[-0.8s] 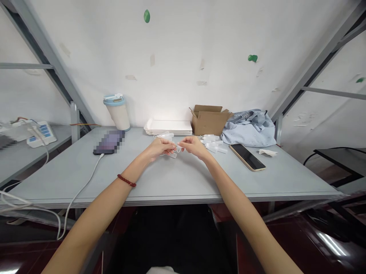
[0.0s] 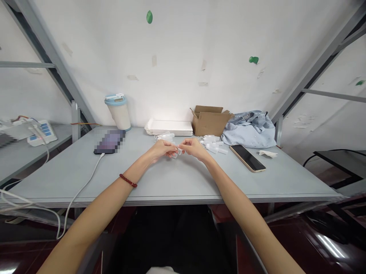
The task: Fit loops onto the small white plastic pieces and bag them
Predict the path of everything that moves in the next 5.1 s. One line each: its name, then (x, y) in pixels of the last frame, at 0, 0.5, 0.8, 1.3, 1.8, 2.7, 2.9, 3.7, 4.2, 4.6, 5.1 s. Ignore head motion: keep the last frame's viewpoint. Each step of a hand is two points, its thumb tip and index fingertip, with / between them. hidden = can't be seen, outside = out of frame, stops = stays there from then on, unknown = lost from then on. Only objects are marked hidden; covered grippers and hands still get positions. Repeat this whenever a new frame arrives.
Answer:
small white plastic piece: hidden hidden hidden hidden hidden hidden (192, 141) (186, 141) stops
left hand: (180, 150)/(178, 152) (178, 142)/(177, 148) (179, 146)/(176, 150) (181, 149)/(177, 153) (180, 146)/(176, 150) (160, 134)/(162, 136) (167, 135)/(167, 138) (178, 145)/(176, 147) (178, 144)/(178, 147) stops
right hand: (177, 146)/(181, 149) (179, 142)/(182, 147) (179, 142)/(183, 147) (178, 144)/(183, 149) (178, 141)/(182, 148) (208, 150)/(206, 146) (194, 145)/(195, 147) (188, 137)/(188, 143) stops

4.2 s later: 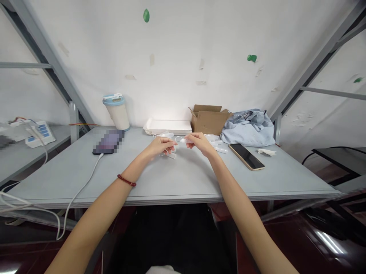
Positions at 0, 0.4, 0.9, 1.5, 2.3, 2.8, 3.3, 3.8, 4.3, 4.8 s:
small white plastic piece: (184, 141) (183, 141) (184, 142) (182, 144) (181, 145) (181, 145) (182, 145) (181, 144) (180, 145) (163, 142)
left hand: (177, 143)/(177, 146) (177, 144)/(177, 147) (178, 144)/(178, 147) (179, 146)/(177, 149) (179, 146)/(178, 150) (180, 147)/(177, 151) (182, 146)/(180, 152) (180, 145)/(178, 149) (180, 147)/(177, 150) (164, 138)/(161, 141)
right hand: (186, 137)/(186, 143) (186, 137)/(186, 143) (186, 137)/(188, 144) (185, 140)/(189, 147) (184, 141)/(187, 147) (184, 142)/(187, 147) (183, 141)/(186, 146) (183, 138)/(188, 145) (180, 139)/(187, 146) (197, 139)/(198, 137)

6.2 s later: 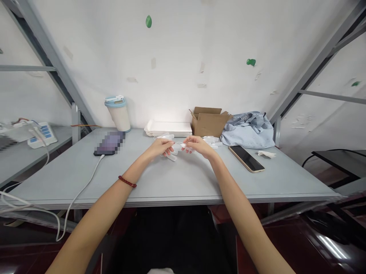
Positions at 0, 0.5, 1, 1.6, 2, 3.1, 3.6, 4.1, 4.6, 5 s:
small white plastic piece: (184, 145) (183, 145) (181, 146) (180, 146) (179, 147) (176, 143) stops
right hand: (185, 146)/(185, 144) (185, 144)/(185, 143) (184, 146)/(183, 144) (184, 146)/(183, 145) (182, 148)/(181, 147) (179, 144)/(180, 146) stops

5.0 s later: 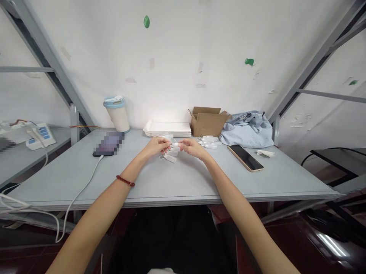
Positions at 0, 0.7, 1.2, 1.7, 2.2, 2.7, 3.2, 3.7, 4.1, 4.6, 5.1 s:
small white plastic piece: hidden hidden (196, 147) (186, 140) (181, 142) stops
left hand: (173, 144)/(171, 147) (162, 144)/(164, 142) (162, 143)/(164, 141) (171, 143)/(171, 145) (175, 145)/(173, 148) stops
right hand: (178, 145)/(177, 147) (210, 145)/(208, 142) (198, 151)/(198, 149) (187, 141)/(187, 142) (183, 143)/(182, 145) (181, 145)/(181, 146) (182, 145)/(182, 147) (180, 146)/(180, 148) (181, 145)/(180, 146) stops

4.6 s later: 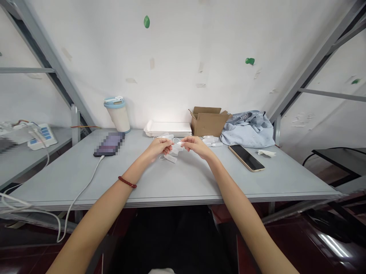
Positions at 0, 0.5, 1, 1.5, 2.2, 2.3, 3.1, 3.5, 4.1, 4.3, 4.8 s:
small white plastic piece: (180, 143) (180, 143) (180, 143) (180, 144) (178, 146) (178, 146) (177, 146) (177, 145) (177, 146) (177, 147) (172, 144)
right hand: (182, 145)/(181, 145) (182, 145)/(182, 145) (182, 145)/(181, 145) (182, 146)/(182, 146) (180, 146)/(180, 145) (180, 146)/(180, 144) (179, 147)/(180, 145) (179, 146)/(180, 144) (179, 147)/(180, 145) (179, 148)/(180, 146) (188, 140)/(188, 139)

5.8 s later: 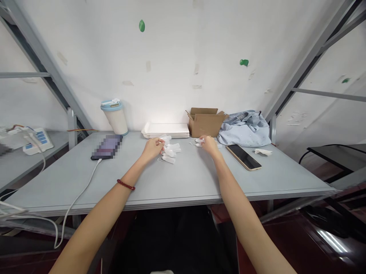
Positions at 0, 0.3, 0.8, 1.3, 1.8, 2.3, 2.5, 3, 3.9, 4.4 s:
small white plastic piece: (200, 140) (195, 138) (185, 137) (181, 141) (180, 142) (180, 142) (179, 143) (179, 145) (182, 141) (180, 142)
left hand: (165, 145)/(165, 144) (164, 144)/(165, 143) (171, 141)/(169, 144) (173, 144)/(171, 147) (175, 145)/(172, 147) (174, 147)/(173, 149) (174, 147)/(173, 150) (174, 150)/(173, 153) (178, 148)/(176, 148) (176, 147)/(174, 149)
right hand: (203, 143)/(199, 139) (199, 138)/(197, 136) (189, 134)/(189, 137) (185, 135)/(186, 140) (184, 135)/(185, 141) (184, 136)/(185, 141) (183, 136)/(184, 142) (181, 138)/(183, 144) (185, 134)/(186, 140) (184, 135)/(185, 141)

